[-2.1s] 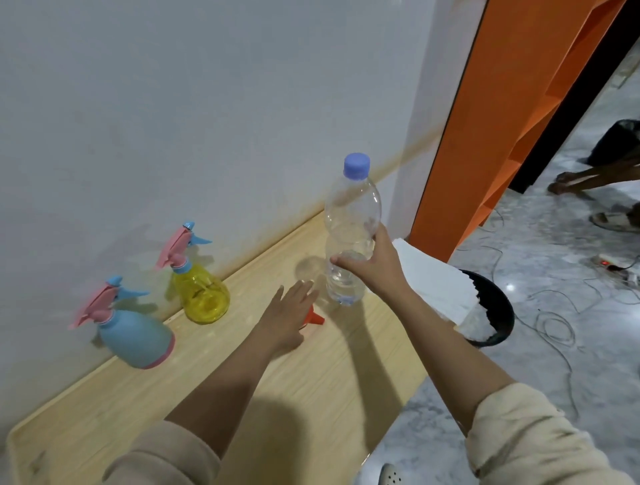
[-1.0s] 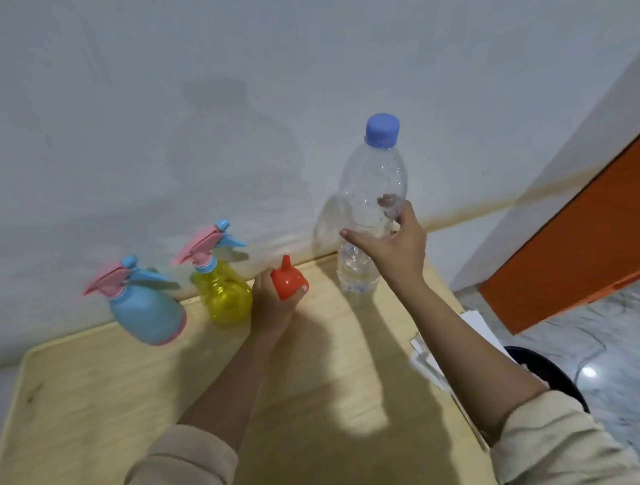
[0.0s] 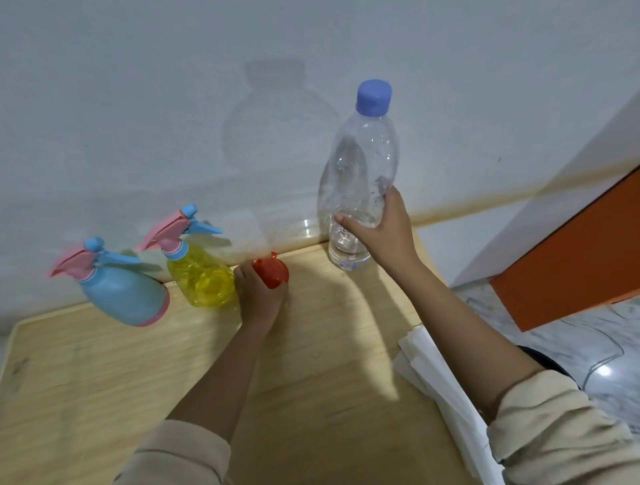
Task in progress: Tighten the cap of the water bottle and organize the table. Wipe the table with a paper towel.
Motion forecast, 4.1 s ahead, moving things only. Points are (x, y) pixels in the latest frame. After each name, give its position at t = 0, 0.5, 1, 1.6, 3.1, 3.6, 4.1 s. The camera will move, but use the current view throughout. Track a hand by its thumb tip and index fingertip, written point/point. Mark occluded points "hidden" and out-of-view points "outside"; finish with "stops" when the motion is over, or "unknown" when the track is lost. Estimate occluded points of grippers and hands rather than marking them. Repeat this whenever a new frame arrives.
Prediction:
white paper towel sheet: hidden hidden (491, 395) (496, 396) (317, 319) (288, 323) (230, 357)
left hand: (288, 282)/(253, 258) (278, 334)/(250, 308) (271, 383)/(252, 357) (272, 387)/(252, 360) (235, 392)/(216, 373) (228, 417)/(208, 393) outside
right hand: (337, 214)/(370, 181) (422, 269)/(429, 248) (431, 377)/(440, 362) (439, 367)/(437, 365) (278, 329)/(296, 293) (276, 333)/(289, 297) (214, 378)/(233, 335)

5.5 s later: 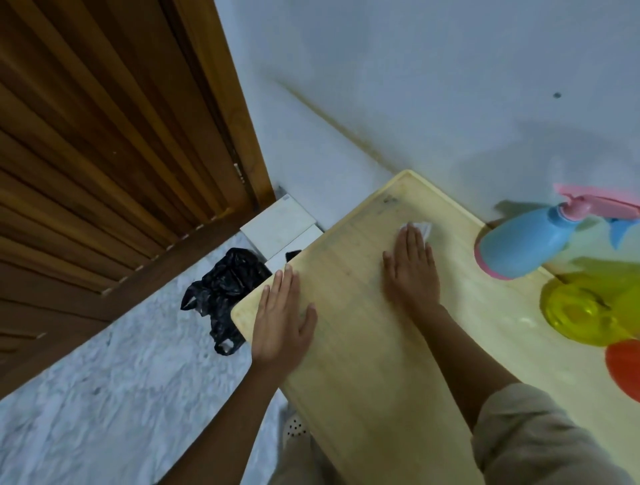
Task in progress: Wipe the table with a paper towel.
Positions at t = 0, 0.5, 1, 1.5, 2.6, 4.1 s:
white paper towel sheet: (418, 240) (418, 242) (415, 234) (434, 211) (388, 186) (344, 281)
left hand: (312, 303)/(294, 269) (312, 302)/(294, 270) (312, 302)/(294, 269) (312, 302)/(295, 270) (313, 300)/(296, 269) (295, 328)/(285, 293)
right hand: (388, 252)/(406, 226) (400, 262)/(420, 239) (389, 255)/(412, 231) (406, 228)/(435, 210) (379, 211)/(390, 184) (338, 322)/(346, 279)

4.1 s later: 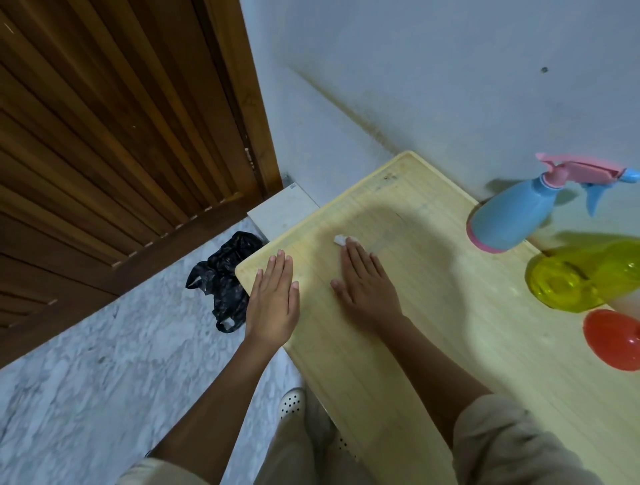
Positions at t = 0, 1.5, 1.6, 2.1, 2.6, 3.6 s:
white paper towel sheet: (343, 242) (446, 319) (466, 352) (467, 428) outside outside
left hand: (295, 281)/(287, 254) (308, 295)/(302, 268) (309, 297)/(302, 267) (319, 319)/(322, 293) (350, 411)/(357, 386) outside
right hand: (334, 276)/(345, 244) (437, 349)/(453, 319) (454, 384)/(476, 356) (463, 482)/(466, 476) outside outside

